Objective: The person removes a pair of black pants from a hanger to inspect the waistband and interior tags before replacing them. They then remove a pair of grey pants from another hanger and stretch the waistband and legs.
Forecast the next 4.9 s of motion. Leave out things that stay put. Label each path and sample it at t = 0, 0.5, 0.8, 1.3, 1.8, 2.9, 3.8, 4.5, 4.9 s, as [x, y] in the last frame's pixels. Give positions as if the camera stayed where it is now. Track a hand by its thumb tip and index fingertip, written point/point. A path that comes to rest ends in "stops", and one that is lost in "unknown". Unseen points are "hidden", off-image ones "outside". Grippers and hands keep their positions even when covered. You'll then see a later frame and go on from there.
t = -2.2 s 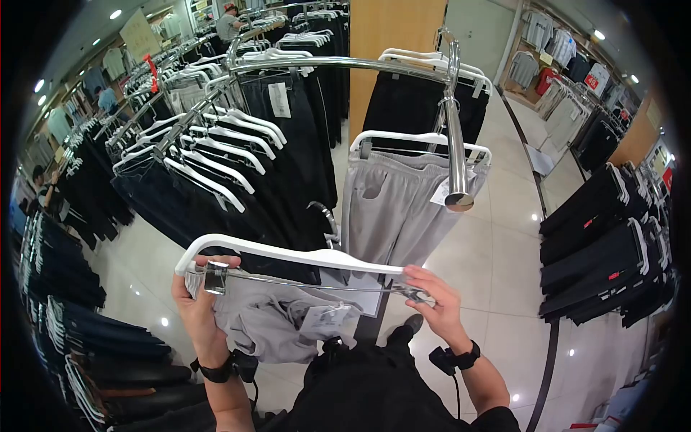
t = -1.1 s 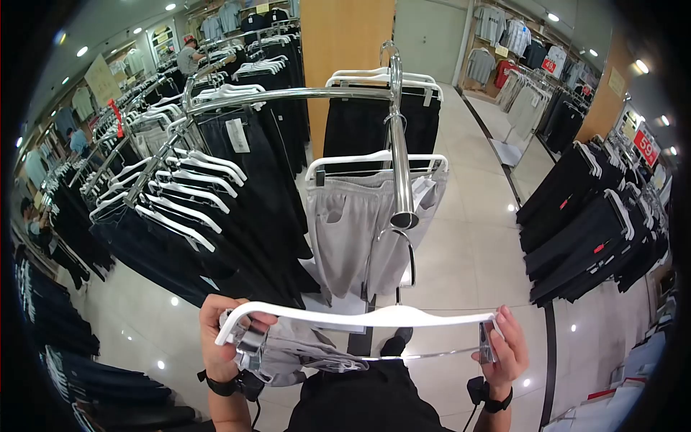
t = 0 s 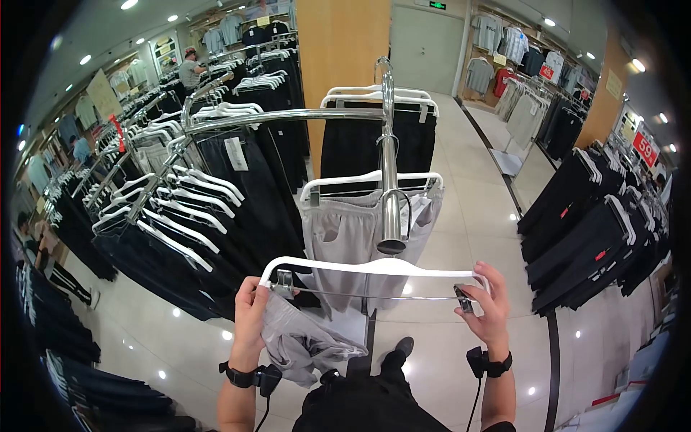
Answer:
white clip hanger: [385, 267] [376, 252] [377, 248] [385, 230] [386, 233] [372, 232] stops
light grey elastic-waist pants: [302, 343] [307, 333] [306, 332] [284, 332] [279, 337] [254, 334] [282, 352] [311, 357] [266, 341]
left hand: [260, 283]/[272, 285] [274, 270]/[280, 275] [272, 271]/[275, 278] [247, 277]/[248, 284] [232, 278]/[235, 282] [135, 261]/[146, 264] [137, 280]/[145, 286] [134, 299]/[143, 305] [119, 277]/[128, 283]
right hand: [454, 305]/[466, 289] [445, 287]/[450, 272] [443, 280]/[448, 264] [446, 268]/[455, 250] [452, 277]/[455, 260] [367, 318]/[368, 307] [415, 305]/[398, 301] [431, 286]/[436, 287] [381, 291]/[381, 300]

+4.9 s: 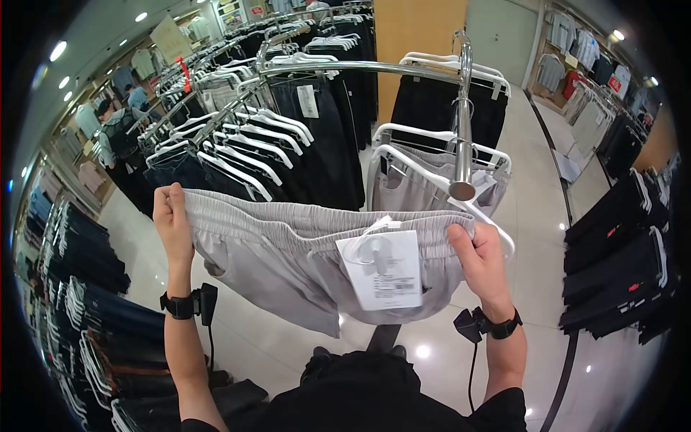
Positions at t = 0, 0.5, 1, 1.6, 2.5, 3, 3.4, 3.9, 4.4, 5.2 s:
light grey elastic-waist pants: [322, 262] [282, 243] [279, 249] [283, 262] [318, 277] [304, 265] [291, 286] [276, 274] [284, 275] [305, 349]
left hand: [175, 187]/[183, 196] [173, 166]/[179, 177] [171, 181]/[177, 191] [173, 202]/[180, 210] [270, 274]/[261, 267] [331, 303]/[292, 228] [285, 261]/[283, 233] [224, 231]/[221, 219] [190, 237]/[194, 233] [223, 381]/[225, 376]
right hand: [449, 227]/[445, 241] [410, 220]/[399, 233] [403, 216]/[392, 227] [401, 227]/[389, 237] [336, 227]/[323, 238] [296, 254]/[296, 257] [297, 265]/[287, 248] [377, 277]/[374, 263] [398, 264]/[395, 256] [410, 390]/[399, 382]

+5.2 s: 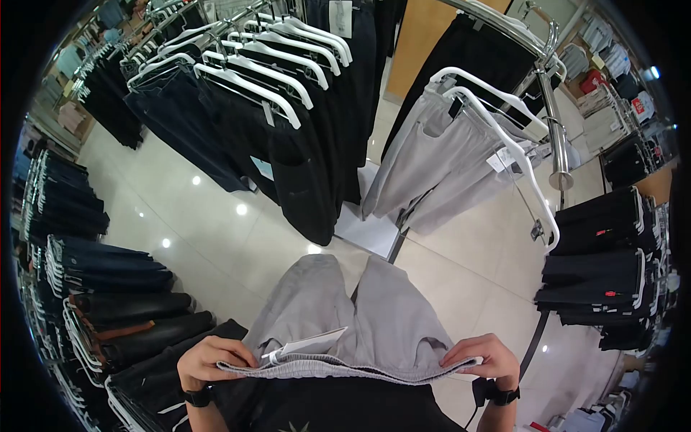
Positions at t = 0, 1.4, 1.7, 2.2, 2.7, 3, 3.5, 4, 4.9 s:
light grey elastic-waist pants: [348, 329] [345, 256] [341, 217] [344, 200] [342, 251] [344, 278] [343, 290] [344, 290] [347, 296]
left hand: [243, 375]/[245, 368] [263, 252]/[260, 244] [329, 244]/[326, 235] [347, 249]/[334, 215] [326, 239]/[324, 223] [340, 259]/[333, 241] [338, 278]/[331, 261] [334, 275]/[324, 262] [339, 283]/[337, 265]
right hand: [457, 371]/[448, 363] [427, 252]/[428, 248] [350, 258]/[352, 235] [342, 265]/[347, 224] [359, 262]/[345, 224] [345, 267]/[341, 234] [339, 275]/[353, 248] [347, 280]/[354, 254] [351, 281]/[368, 267]

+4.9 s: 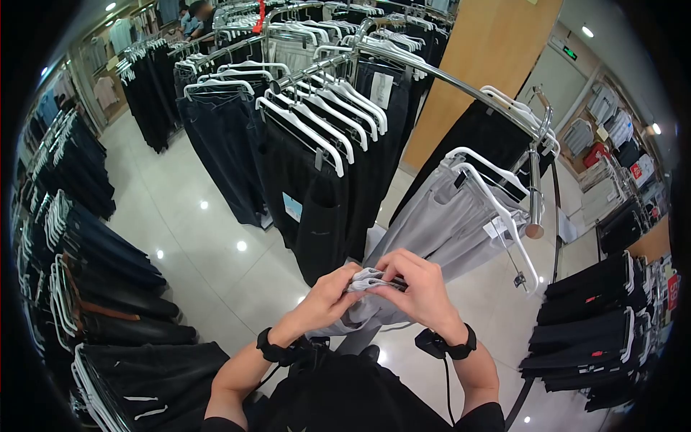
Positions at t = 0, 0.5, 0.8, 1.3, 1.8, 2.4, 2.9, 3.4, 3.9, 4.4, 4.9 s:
light grey elastic-waist pants: [369, 300] [368, 298] [369, 295] [366, 291] [381, 290] [399, 282] [426, 275] [454, 246] [467, 246] [484, 268] [487, 285]
left hand: [363, 293]/[365, 276] [363, 291]/[363, 273] [357, 291]/[354, 282] [353, 294]/[350, 275] [347, 320]/[346, 295] [364, 328]/[366, 306] [340, 326]/[340, 317] [324, 324]/[327, 316] [327, 330]/[331, 320] [348, 334]/[356, 323] [314, 312]/[316, 307]
right hand: [376, 287]/[391, 276] [373, 286]/[376, 276] [375, 285]/[377, 272] [376, 280]/[385, 267] [429, 270]/[423, 249] [441, 251]/[432, 227] [516, 212]/[517, 185] [638, 142]/[632, 129] unknown

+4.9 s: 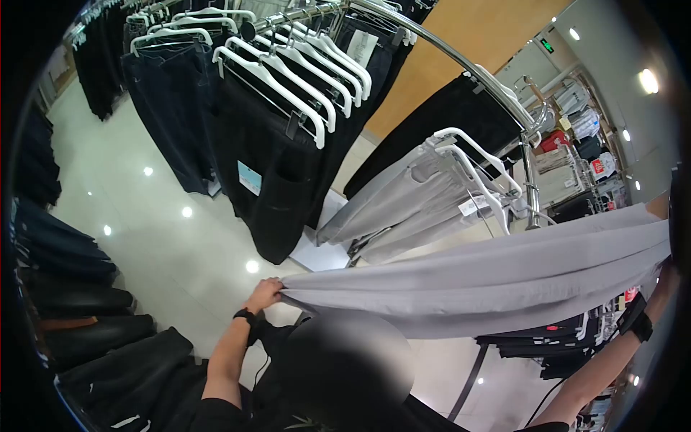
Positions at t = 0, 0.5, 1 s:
light grey elastic-waist pants: [486, 283] [424, 276] [411, 281]
left hand: [278, 296]/[280, 290] [184, 248]/[184, 242] [162, 228]/[159, 224]

